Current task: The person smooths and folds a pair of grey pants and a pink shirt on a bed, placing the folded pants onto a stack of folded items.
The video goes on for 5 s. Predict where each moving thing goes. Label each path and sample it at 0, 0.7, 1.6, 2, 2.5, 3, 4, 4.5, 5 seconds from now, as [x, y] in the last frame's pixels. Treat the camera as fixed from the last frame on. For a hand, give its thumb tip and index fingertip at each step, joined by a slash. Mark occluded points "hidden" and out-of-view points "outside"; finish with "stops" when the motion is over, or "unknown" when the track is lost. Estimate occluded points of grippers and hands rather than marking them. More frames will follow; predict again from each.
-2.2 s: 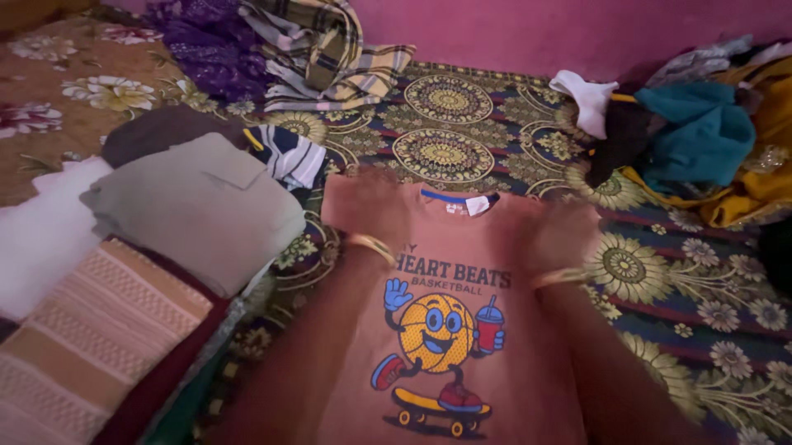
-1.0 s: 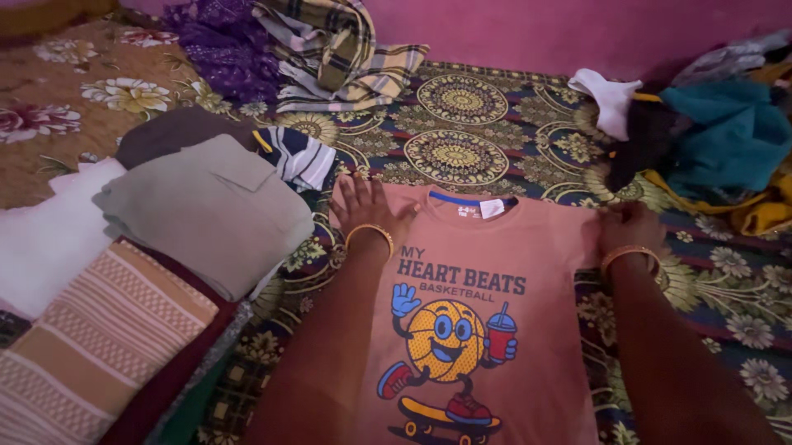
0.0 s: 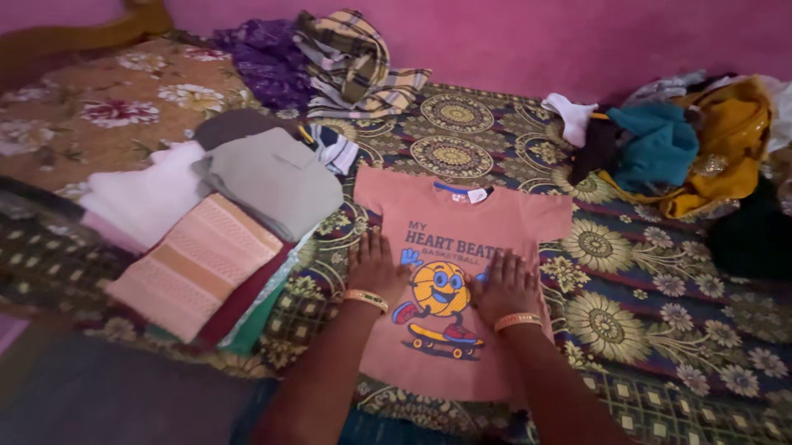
left hand: [406, 264]/[381, 233] [404, 307]/[392, 307] [353, 203]/[346, 198] [383, 197]/[380, 187] [417, 200]/[382, 170] [426, 191]/[400, 163] [419, 268]/[394, 232] [408, 336]/[394, 315] [395, 324]/[365, 281]
right hand: [469, 276]/[502, 249] [420, 308]/[449, 270] [374, 356]/[371, 302] [370, 356]/[371, 302] [372, 354]/[374, 303] [380, 355]/[380, 311] [390, 336]/[416, 293] [438, 338]/[437, 317] [491, 333]/[529, 302]

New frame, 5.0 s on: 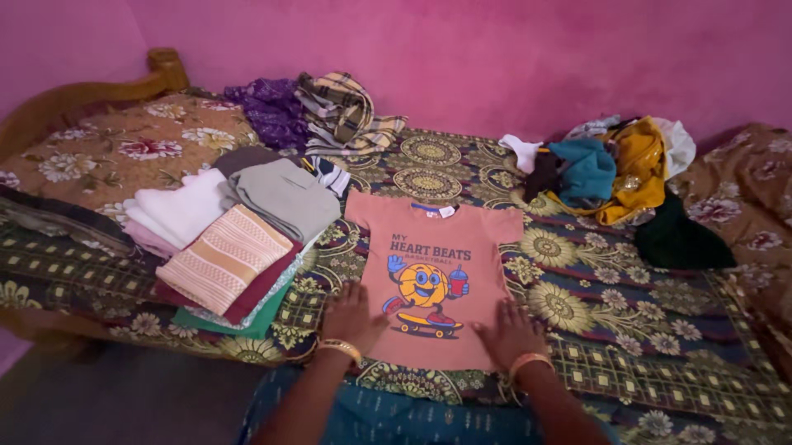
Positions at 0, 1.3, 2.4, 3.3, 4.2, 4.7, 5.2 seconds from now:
left hand: [388, 315]/[360, 281] [396, 281]/[366, 255] [420, 329]/[413, 301] [406, 330]/[399, 303] [370, 325]/[359, 295] [383, 325]/[376, 342] [411, 322]/[401, 291]
right hand: [469, 321]/[500, 294] [465, 298]/[502, 278] [431, 331]/[443, 304] [429, 335]/[446, 308] [459, 345]/[479, 319] [453, 330]/[448, 328] [400, 345]/[412, 307]

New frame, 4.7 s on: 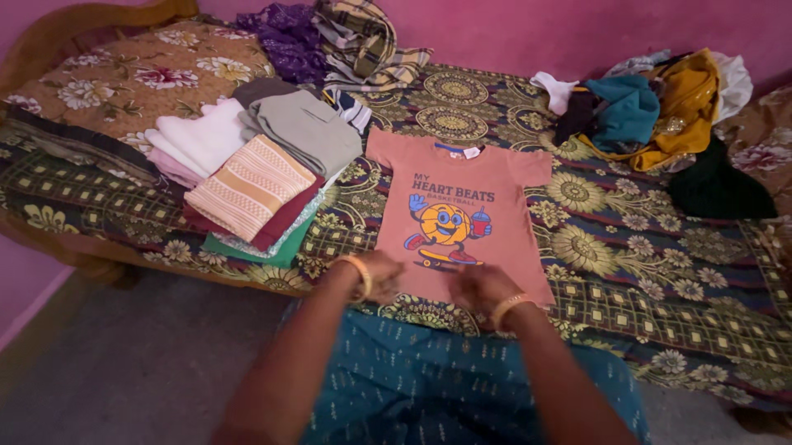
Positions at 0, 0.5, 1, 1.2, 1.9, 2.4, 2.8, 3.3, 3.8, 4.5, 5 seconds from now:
left hand: [401, 265]/[394, 281] [429, 262]/[420, 232] [420, 270]/[408, 240] [420, 269]/[408, 240] [375, 251]/[362, 226] [417, 261]/[415, 240] [416, 260]/[414, 239] [388, 258]/[386, 234] [415, 257]/[409, 234] [412, 257]/[405, 233] [410, 240]/[398, 226]
right hand: [470, 273]/[465, 271] [418, 284]/[431, 248] [411, 296]/[431, 249] [411, 296]/[430, 248] [504, 278]/[536, 252] [414, 289]/[432, 249] [412, 290]/[431, 249] [494, 283]/[520, 258] [419, 285]/[440, 249] [418, 289]/[438, 252] [487, 274]/[501, 259]

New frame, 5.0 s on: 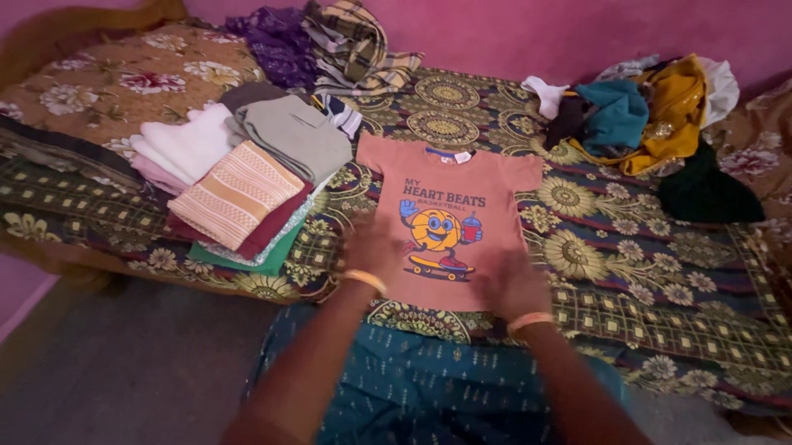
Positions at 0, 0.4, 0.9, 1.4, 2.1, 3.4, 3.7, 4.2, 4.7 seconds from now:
left hand: [403, 244]/[390, 229] [360, 249]/[346, 223] [382, 267]/[372, 239] [443, 289]/[443, 266] [506, 312]/[502, 312] [504, 322]/[500, 322] [503, 334]/[500, 325] [443, 279]/[423, 245] [417, 286]/[394, 242]
right hand: [481, 278]/[496, 262] [491, 283]/[521, 260] [489, 296]/[511, 272] [525, 313]/[524, 305] [528, 317]/[531, 310] [528, 309]/[534, 302] [495, 274]/[498, 249] [486, 287]/[509, 257] [522, 319]/[541, 286]

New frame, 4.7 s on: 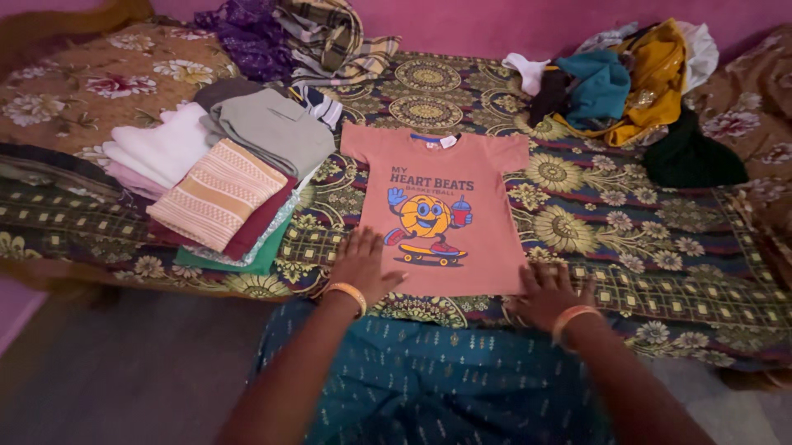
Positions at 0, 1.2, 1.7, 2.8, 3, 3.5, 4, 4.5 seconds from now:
left hand: [405, 271]/[378, 229] [423, 251]/[407, 223] [378, 260]/[359, 226] [405, 249]/[395, 223] [414, 257]/[402, 222] [432, 245]/[410, 208] [432, 251]/[413, 217] [434, 250]/[414, 217]
right hand: [510, 295]/[528, 261] [504, 216]/[484, 247] [504, 293]/[512, 314] [440, 236]/[454, 214] [431, 255]/[444, 225] [520, 214]/[522, 214] [509, 223]/[518, 219] [486, 224]/[488, 217]

